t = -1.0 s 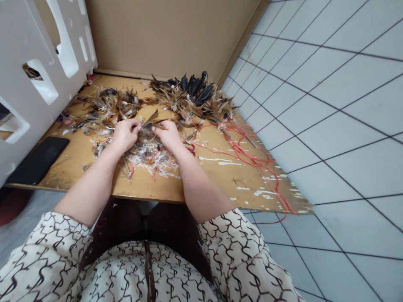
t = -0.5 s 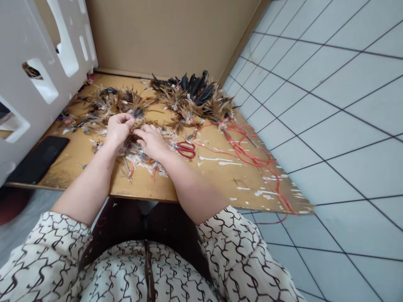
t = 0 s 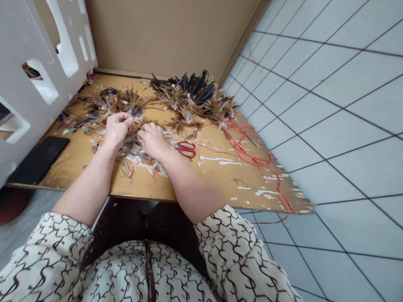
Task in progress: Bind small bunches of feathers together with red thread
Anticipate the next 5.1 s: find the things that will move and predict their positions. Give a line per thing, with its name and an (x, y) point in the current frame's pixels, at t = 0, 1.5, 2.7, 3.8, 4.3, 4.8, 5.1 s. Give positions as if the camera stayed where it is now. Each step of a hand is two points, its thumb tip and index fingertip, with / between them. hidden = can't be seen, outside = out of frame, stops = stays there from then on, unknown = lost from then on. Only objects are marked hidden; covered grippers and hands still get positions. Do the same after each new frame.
small bunch of brown feathers: (135, 112) (138, 114) (149, 122) (138, 112) (141, 114) (149, 122) (150, 124)
left hand: (133, 119)/(132, 121) (134, 122)/(134, 126) (142, 128)/(144, 129) (134, 122)/(134, 125) (137, 122)/(137, 124) (142, 127)/(143, 129) (142, 129)/(144, 131)
right hand: (140, 139)/(136, 141) (158, 122)/(153, 124) (149, 130)/(147, 133) (138, 137)/(141, 132) (147, 129)/(145, 131) (148, 130)/(147, 133) (147, 131)/(144, 128)

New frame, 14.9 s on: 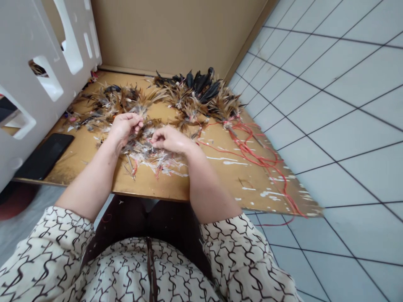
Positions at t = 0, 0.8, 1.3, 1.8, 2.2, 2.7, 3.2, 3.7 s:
small bunch of brown feathers: (143, 110) (148, 112) (142, 109) (153, 117) (155, 119) (150, 123) (158, 115) (157, 145)
left hand: (143, 119)/(141, 121) (151, 121)/(148, 124) (144, 116)/(142, 122) (153, 125)/(149, 130) (151, 127)/(149, 134) (149, 132)/(152, 136) (154, 125)/(150, 129) (156, 142)/(155, 146)
right hand: (153, 146)/(154, 147) (147, 133)/(152, 133) (158, 129)/(155, 130) (152, 128)/(150, 131) (153, 126)/(151, 129) (153, 128)/(151, 132) (152, 126)/(158, 127) (156, 132)/(157, 134)

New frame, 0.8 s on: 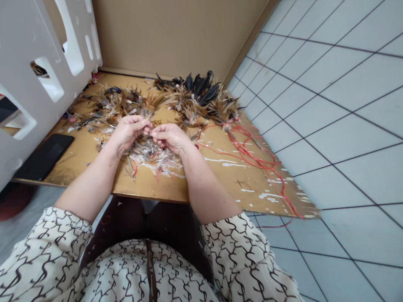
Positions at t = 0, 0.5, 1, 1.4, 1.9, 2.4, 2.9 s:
small bunch of brown feathers: (149, 113) (143, 111) (154, 119) (156, 121) (150, 125) (159, 117) (157, 146)
left hand: (152, 122)/(148, 125) (144, 118)/(142, 123) (153, 127)/(149, 131) (152, 129)/(149, 135) (150, 133)/(152, 138) (154, 126)/(150, 131) (156, 144)/(155, 148)
right hand: (147, 134)/(152, 134) (158, 131)/(155, 132) (152, 130)/(150, 133) (153, 128)/(151, 131) (153, 130)/(151, 134) (152, 128)/(158, 129) (157, 134)/(157, 136)

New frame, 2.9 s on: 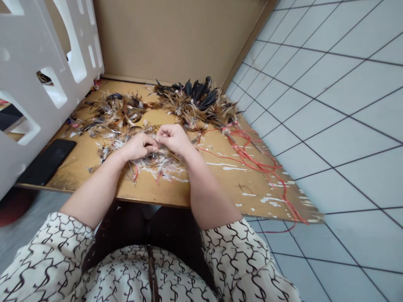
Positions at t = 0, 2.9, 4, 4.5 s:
small bunch of brown feathers: (157, 151) (155, 123) (165, 150) (157, 123)
left hand: (156, 149)/(155, 152) (152, 131)/(150, 133) (156, 149)/(155, 150) (150, 129)/(148, 134)
right hand: (157, 139)/(157, 141) (144, 132)/(151, 136) (153, 142)/(157, 144) (147, 128)/(152, 134)

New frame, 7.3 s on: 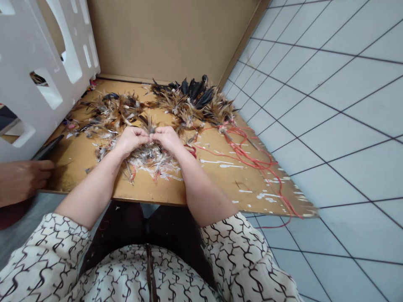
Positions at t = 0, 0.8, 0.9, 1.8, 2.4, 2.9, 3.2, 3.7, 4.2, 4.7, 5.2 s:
left hand: (153, 140)/(148, 141) (149, 134)/(143, 134) (148, 134)/(143, 134) (152, 143)/(151, 142) (147, 135)/(144, 137) (152, 133)/(147, 137) (148, 137)/(150, 137) (147, 138)/(145, 141) (149, 144)/(147, 144) (148, 142)/(147, 136) (147, 140)/(148, 134)
right hand: (148, 136)/(157, 140) (146, 131)/(151, 138) (146, 131)/(151, 138) (148, 128)/(152, 137) (147, 138)/(149, 139) (145, 142)/(149, 141) (145, 141)/(149, 139) (148, 141)/(151, 138) (149, 142)/(152, 139) (147, 141)/(150, 139) (146, 138)/(149, 138)

